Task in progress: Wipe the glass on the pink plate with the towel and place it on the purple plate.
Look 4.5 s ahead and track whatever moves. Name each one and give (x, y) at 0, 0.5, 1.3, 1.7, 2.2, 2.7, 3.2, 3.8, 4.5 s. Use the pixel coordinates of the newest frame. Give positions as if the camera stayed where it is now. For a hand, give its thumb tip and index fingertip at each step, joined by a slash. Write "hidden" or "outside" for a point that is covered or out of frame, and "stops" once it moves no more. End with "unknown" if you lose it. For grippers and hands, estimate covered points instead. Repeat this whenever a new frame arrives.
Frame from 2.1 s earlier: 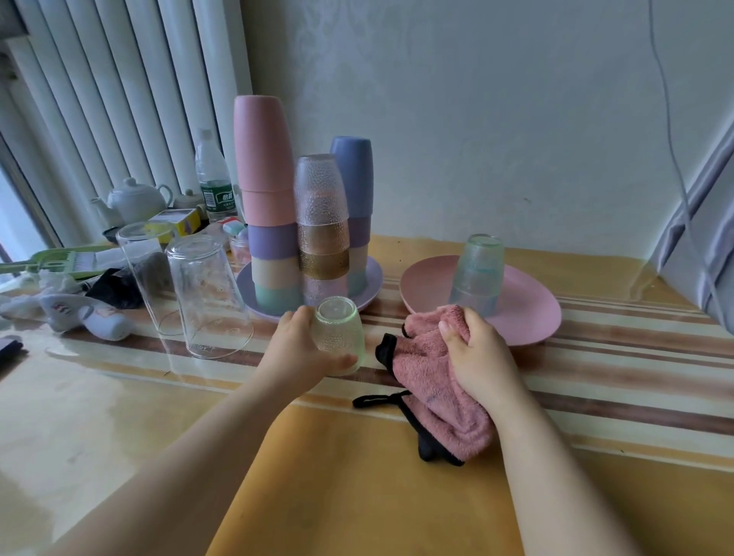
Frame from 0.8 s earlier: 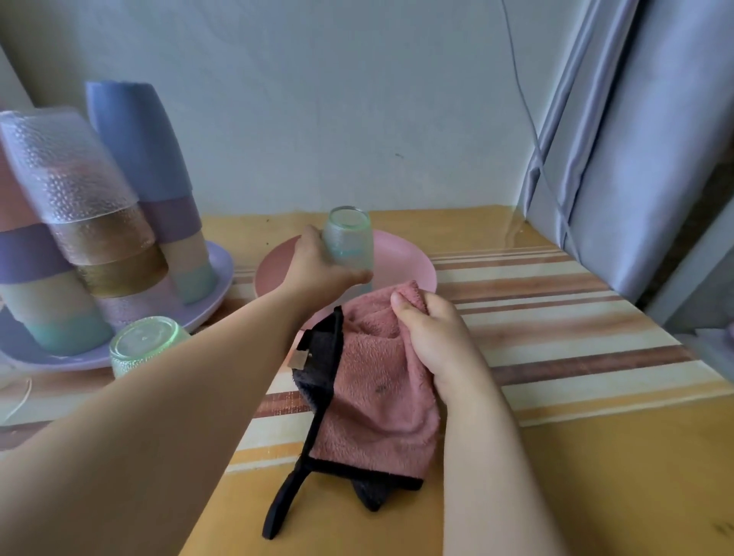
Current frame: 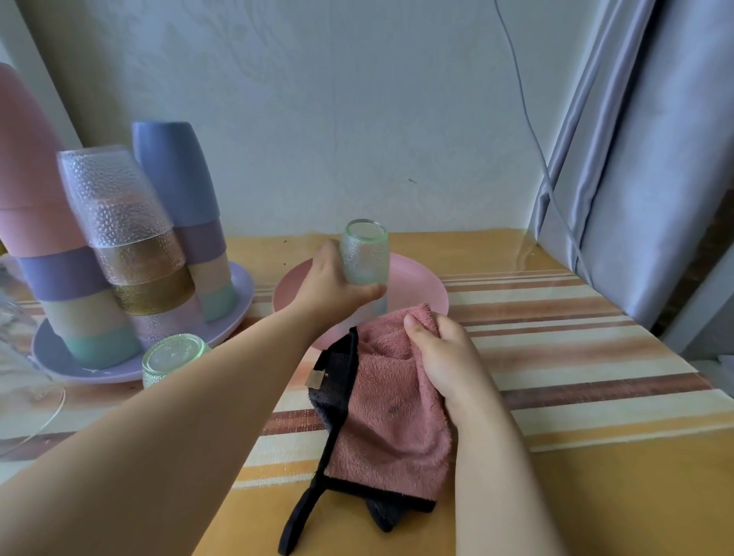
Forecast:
green textured glass: (365, 253) (270, 296) (233, 383) (213, 368) (205, 384) (211, 374) (212, 391) (204, 381) (224, 415)
pink towel with black trim: (383, 410) (373, 396) (253, 477) (236, 483) (222, 507) (255, 475) (240, 494) (254, 484) (280, 470)
left hand: (382, 285)/(347, 252) (302, 342)/(256, 289) (240, 424)/(251, 377) (189, 384)/(218, 355) (210, 403)/(214, 359) (167, 358)/(212, 374) (228, 402)/(223, 368) (161, 397)/(220, 343) (238, 418)/(207, 426)
right hand: (402, 315)/(393, 323) (389, 291)/(381, 290) (280, 310)/(223, 309) (264, 355)/(273, 317) (240, 354)/(258, 306) (277, 347)/(247, 338) (260, 359)/(263, 317) (283, 347)/(224, 365) (300, 329)/(269, 314)

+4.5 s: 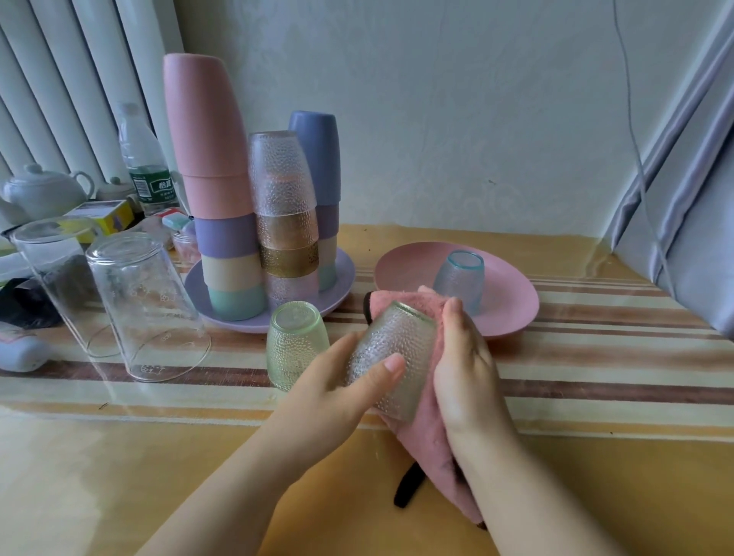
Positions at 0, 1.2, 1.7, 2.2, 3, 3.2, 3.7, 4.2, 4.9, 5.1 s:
green textured glass: (393, 359) (384, 364) (257, 280) (291, 319) (257, 324) stops
blue textured glass: (459, 282) (459, 282) (459, 282) (459, 282) (459, 282) (459, 282) (459, 282) (455, 253) (364, 332) (389, 343)
pink towel with black trim: (428, 413) (424, 424) (396, 404) (402, 403) (419, 393) (428, 386) (484, 401) (486, 399) (410, 445) (427, 425)
left hand: (399, 365)/(386, 364) (408, 375)/(399, 344) (295, 300)/(264, 270) (325, 333)/(287, 300) (286, 330)/(218, 290) (316, 318)/(267, 262) (462, 302)/(429, 264) (470, 279)/(441, 244) (393, 370)/(373, 324) (399, 372)/(397, 338)
right hand: (453, 297)/(413, 284) (438, 298)/(401, 301) (403, 319)/(396, 319) (415, 313)/(404, 309) (445, 303)/(435, 310) (458, 298)/(447, 303) (551, 304)/(538, 309) (551, 301)/(536, 306) (386, 315)/(403, 261) (441, 294)/(397, 280)

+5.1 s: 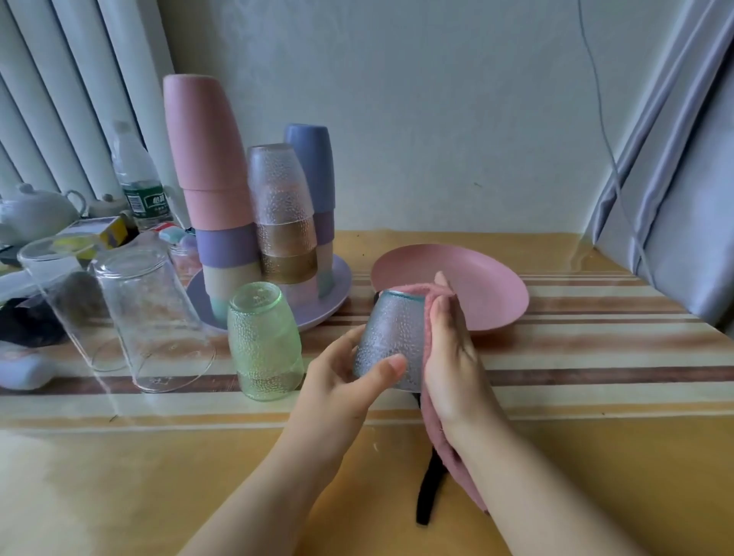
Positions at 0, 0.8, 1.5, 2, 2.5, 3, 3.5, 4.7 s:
blue textured glass: (392, 339) (359, 315) (373, 328) (372, 324) (395, 350) (374, 345) (380, 375) (363, 356)
pink towel with black trim: (434, 413) (417, 451) (412, 420) (409, 446) (425, 410) (412, 420) (438, 422) (411, 427)
left hand: (404, 365)/(399, 335) (385, 331)/(347, 292) (368, 331)/(377, 315) (397, 349)/(361, 309) (370, 340)/(391, 333) (378, 348)/(371, 319) (378, 342)/(398, 370) (400, 376)/(386, 333)
right hand: (439, 290)/(397, 279) (390, 319)/(373, 324) (416, 308)/(371, 326) (405, 321)/(385, 305) (442, 304)/(384, 307) (424, 308)/(392, 291) (403, 306)/(381, 320) (406, 312)/(385, 299)

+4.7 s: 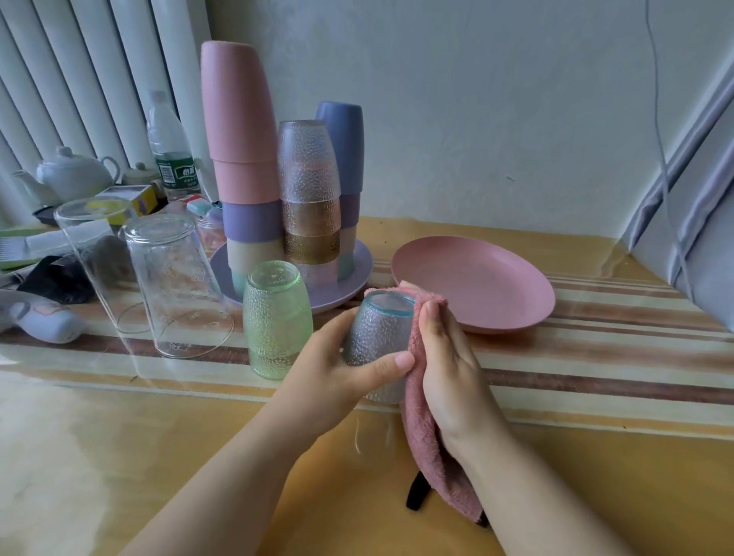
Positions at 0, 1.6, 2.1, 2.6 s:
blue textured glass: (380, 343) (273, 274) stops
pink towel with black trim: (424, 418) (426, 419) (403, 420) (403, 420)
left hand: (417, 366)/(405, 321) (304, 287)/(227, 246) (293, 346)/(379, 362) (324, 495)/(343, 435)
right hand: (428, 302)/(408, 287) (396, 350)/(414, 344) (283, 423)/(245, 380) (291, 397)/(284, 441)

